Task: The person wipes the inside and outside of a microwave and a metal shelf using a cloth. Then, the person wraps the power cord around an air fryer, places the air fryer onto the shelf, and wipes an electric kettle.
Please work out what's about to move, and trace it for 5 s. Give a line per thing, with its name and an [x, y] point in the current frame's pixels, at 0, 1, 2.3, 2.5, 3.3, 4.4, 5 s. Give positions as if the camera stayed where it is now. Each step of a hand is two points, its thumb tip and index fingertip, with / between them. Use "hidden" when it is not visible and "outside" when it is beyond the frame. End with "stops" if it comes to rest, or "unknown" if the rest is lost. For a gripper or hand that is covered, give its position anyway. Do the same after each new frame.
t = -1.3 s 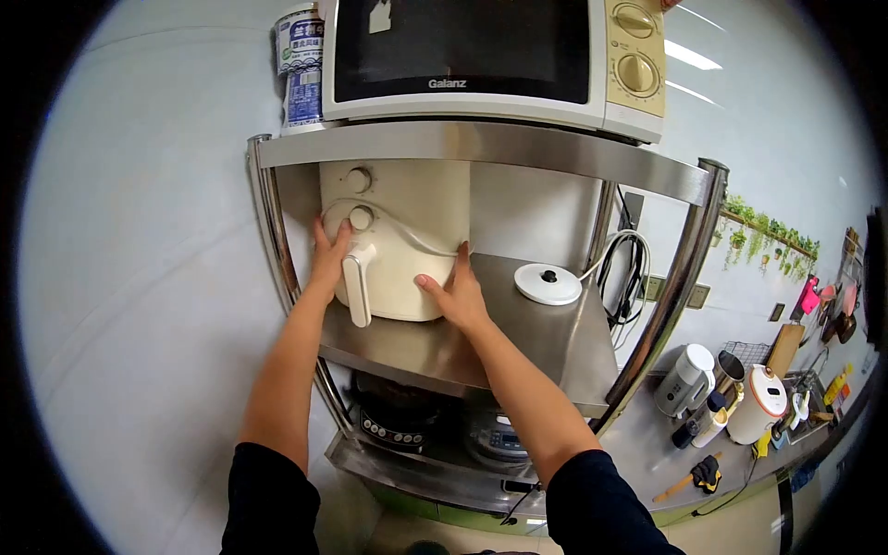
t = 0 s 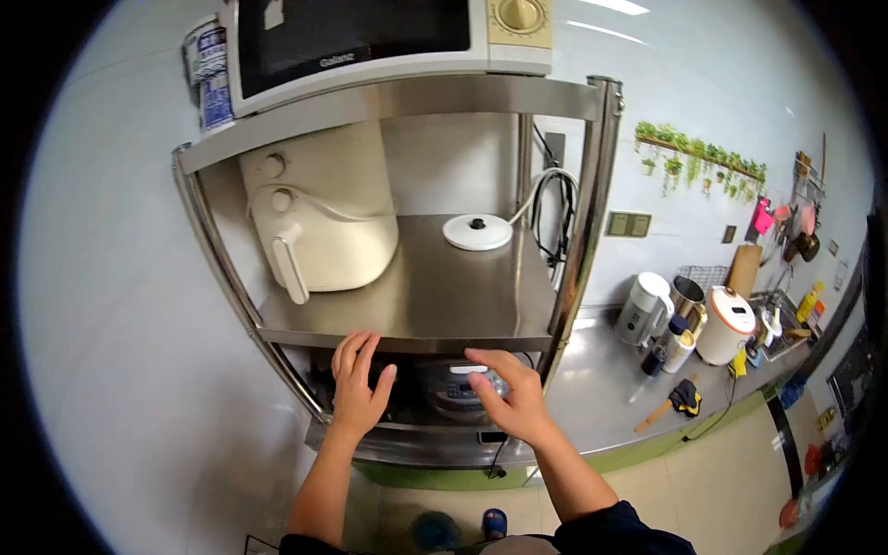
white electric kettle: [644, 308] [644, 308] [625, 309] [611, 324] [609, 347] [609, 351] [606, 353]
dark gray and yellow cloth: [685, 398] [685, 398] [685, 398] [685, 398] [688, 392] [639, 360] [639, 374]
left hand: [389, 367]/[377, 337] [634, 428]/[632, 431] [619, 406]/[617, 407] [620, 407]/[620, 408] [642, 366]/[630, 365] [629, 375]/[614, 367] [622, 377]/[607, 372]
right hand: [477, 379]/[478, 354] [675, 355]/[672, 346] [641, 312]/[646, 310] [631, 333]/[640, 326] [684, 377]/[683, 371] [663, 342]/[660, 327] [653, 343]/[653, 342]

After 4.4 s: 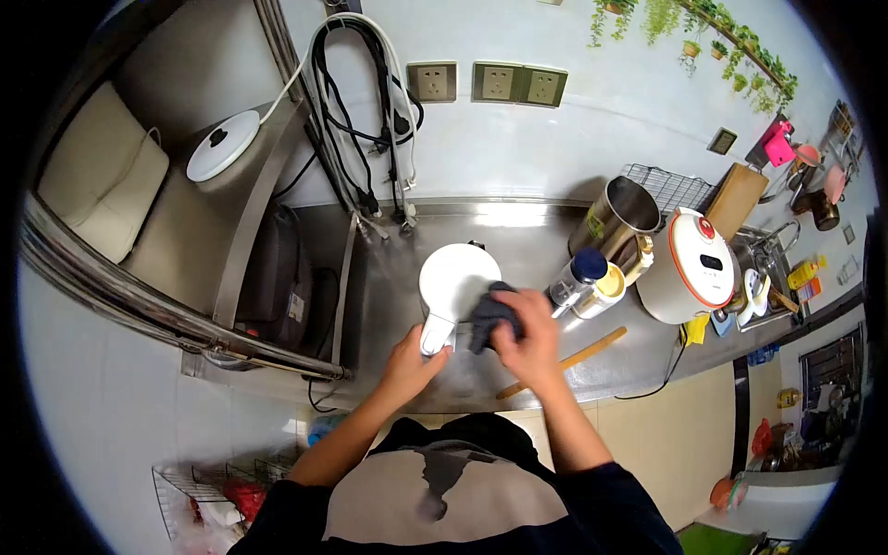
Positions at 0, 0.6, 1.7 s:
dark gray and yellow cloth: [494, 318] [522, 318] [459, 360]
right hand: [503, 325]/[503, 296] [528, 294]/[535, 287] [467, 362]/[457, 330]

